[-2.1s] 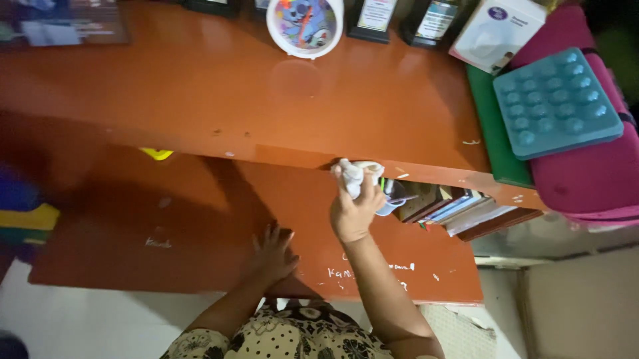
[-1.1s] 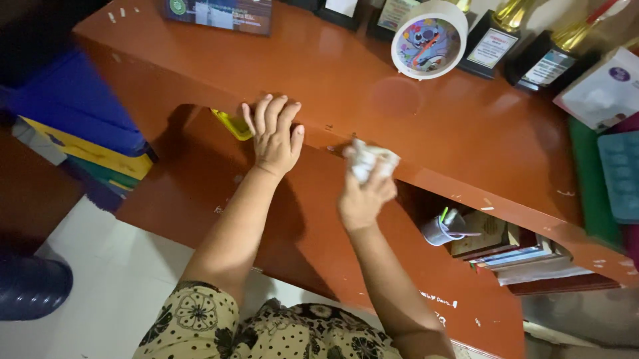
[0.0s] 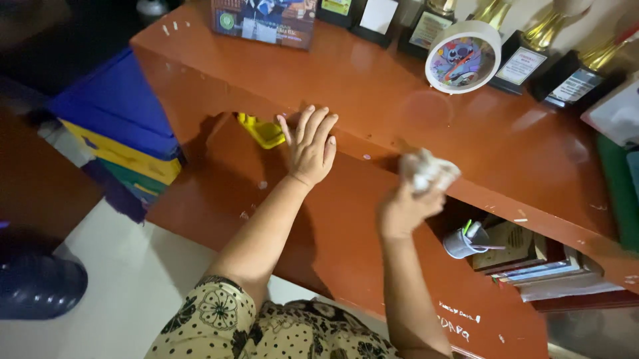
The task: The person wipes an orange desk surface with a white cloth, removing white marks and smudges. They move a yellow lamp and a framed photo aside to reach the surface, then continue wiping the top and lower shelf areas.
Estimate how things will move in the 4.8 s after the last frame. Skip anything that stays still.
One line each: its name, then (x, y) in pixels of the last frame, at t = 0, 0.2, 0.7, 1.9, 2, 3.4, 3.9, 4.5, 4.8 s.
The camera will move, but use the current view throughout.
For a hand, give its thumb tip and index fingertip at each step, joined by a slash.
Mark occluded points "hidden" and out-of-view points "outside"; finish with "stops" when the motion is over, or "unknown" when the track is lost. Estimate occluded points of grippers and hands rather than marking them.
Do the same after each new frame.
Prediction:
crumpled white cloth: (430, 171) (402, 161) (558, 229) (565, 232) (564, 234) (462, 195) (472, 200) (463, 196) (458, 192)
left hand: (333, 139)/(335, 119) (337, 143)/(338, 121) (361, 163)/(348, 140) (350, 161)/(347, 154) (351, 162)/(348, 154) (344, 171)/(366, 164) (350, 172)/(363, 157) (351, 167)/(353, 157) (351, 160)/(348, 155)
right hand: (406, 183)/(415, 160) (390, 186)/(387, 155) (529, 233)/(546, 219) (532, 238)/(552, 224) (530, 237)/(554, 222) (450, 191)/(470, 182) (449, 202)/(469, 187) (441, 202)/(458, 181) (437, 198)/(453, 177)

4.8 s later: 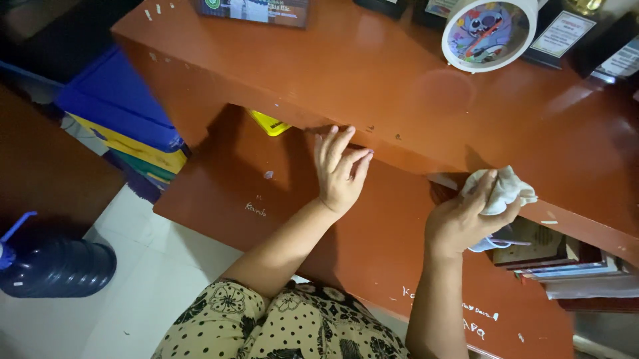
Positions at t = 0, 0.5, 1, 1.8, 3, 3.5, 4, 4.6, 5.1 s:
crumpled white cloth: (501, 190) (499, 191) (505, 191) (508, 192) (509, 193) (509, 193) (509, 193) (517, 193) (520, 195)
left hand: (370, 157)/(367, 152) (370, 156)/(367, 149) (371, 153)/(370, 150) (376, 152)/(373, 150) (378, 154)/(371, 155) (377, 152)/(371, 159) (378, 154)/(371, 156) (390, 150)/(380, 159) (395, 161)/(383, 158)
right hand: (474, 196)/(495, 173) (474, 192)/(489, 174) (477, 194)/(496, 174) (481, 197)/(502, 175) (482, 197)/(501, 176) (483, 196)/(502, 175) (481, 197)/(503, 175) (482, 198)/(511, 178) (487, 199)/(514, 180)

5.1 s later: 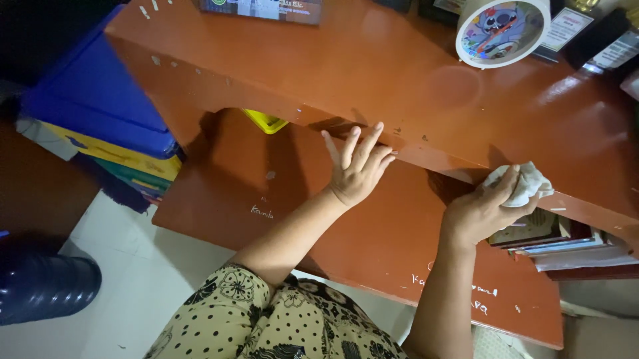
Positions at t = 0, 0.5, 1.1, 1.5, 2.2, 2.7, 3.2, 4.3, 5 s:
crumpled white cloth: (521, 184) (516, 185) (358, 139) (396, 160) (283, 109) (258, 104) (313, 119) (266, 93) (243, 70)
left hand: (395, 156)/(383, 154) (383, 174)/(378, 177) (292, 175)/(285, 178) (255, 175)/(248, 168) (183, 127)/(177, 121) (118, 103)/(118, 99) (111, 95)/(106, 90) (87, 92)/(74, 89) (91, 91)/(85, 88)
right hand: (488, 189)/(515, 170) (484, 190)/(513, 170) (341, 151)/(343, 140) (375, 173)/(380, 157) (268, 122)/(270, 107) (242, 121)/(263, 98) (302, 116)/(311, 105) (247, 85)/(266, 84) (231, 101)/(222, 70)

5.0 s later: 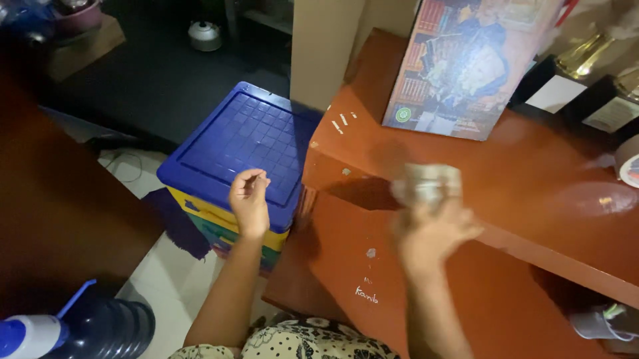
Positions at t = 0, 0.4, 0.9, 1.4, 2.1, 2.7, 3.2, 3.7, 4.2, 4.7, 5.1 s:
crumpled white cloth: (429, 185) (543, 195) (502, 181) outside outside outside outside outside outside (591, 202) (547, 161)
left hand: (262, 176)/(259, 174) (265, 173)/(263, 167) (307, 172)/(301, 173) (431, 184)/(431, 178) (556, 195)/(562, 182) (549, 191)/(548, 185) (540, 183)/(545, 171) (544, 181)/(549, 181) (560, 184)/(557, 186) (428, 131)/(430, 130) (413, 131)/(414, 127)
right hand: (406, 207)/(411, 184) (517, 191)/(532, 187) (496, 196)/(489, 178) outside outside outside outside outside outside (581, 217)/(585, 202) (532, 167)/(535, 166)

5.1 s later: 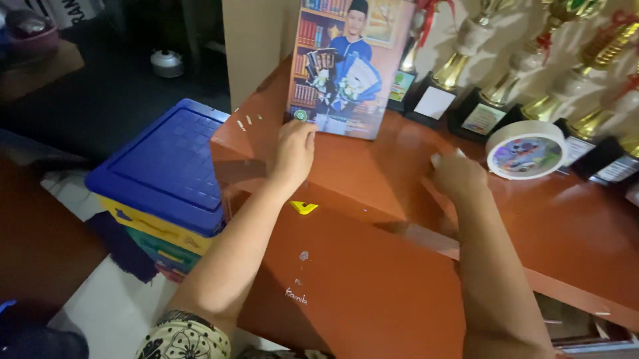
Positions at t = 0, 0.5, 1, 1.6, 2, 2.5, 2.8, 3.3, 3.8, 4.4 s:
crumpled white cloth: (447, 160) (377, 158) (561, 220) (349, 160) (357, 164) (364, 167) (363, 170) (360, 172) (415, 163) (234, 131)
framed graduation photo: (346, 65) (346, 65) (346, 65) (346, 65) (346, 65) (359, 72) (348, 68) (346, 65) (334, 66) (334, 66)
left hand: (312, 132)/(313, 128) (309, 131)/(309, 128) (316, 136)/(314, 128) (242, 120)/(251, 126) (221, 92)/(204, 81) (314, 107)/(313, 94) (309, 98)/(309, 77) (306, 95)/(304, 74) (275, 98)/(259, 69) (218, 152)/(209, 133)
right hand: (435, 165)/(440, 165) (381, 166)/(385, 159) (535, 212)/(540, 207) (352, 176)/(346, 158) (357, 183)/(352, 159) (361, 184)/(359, 161) (358, 187)/(357, 164) (356, 190)/(355, 165) (406, 170)/(419, 161) (241, 151)/(230, 126)

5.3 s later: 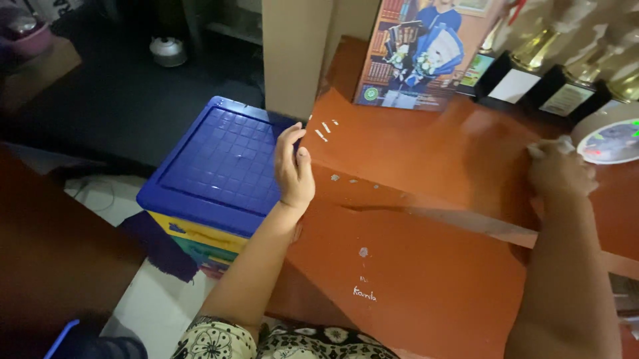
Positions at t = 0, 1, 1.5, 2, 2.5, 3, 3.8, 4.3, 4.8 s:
crumpled white cloth: (551, 149) (437, 172) outside (478, 161) (526, 111) (532, 148) (582, 213) (628, 256) outside
left hand: (302, 146)/(302, 130) (291, 148)/(299, 138) (383, 169)/(381, 158) (440, 188)/(436, 174) (443, 186)/(440, 170) (446, 189)/(441, 174) (442, 187)/(438, 177) (434, 188)/(437, 181) (422, 182)/(418, 182)
right hand: (526, 146)/(529, 143) (440, 194)/(437, 172) outside (487, 175)/(477, 156) (508, 112)/(517, 108) (528, 164)/(523, 146) (587, 241)/(591, 231) (607, 284)/(610, 263) outside

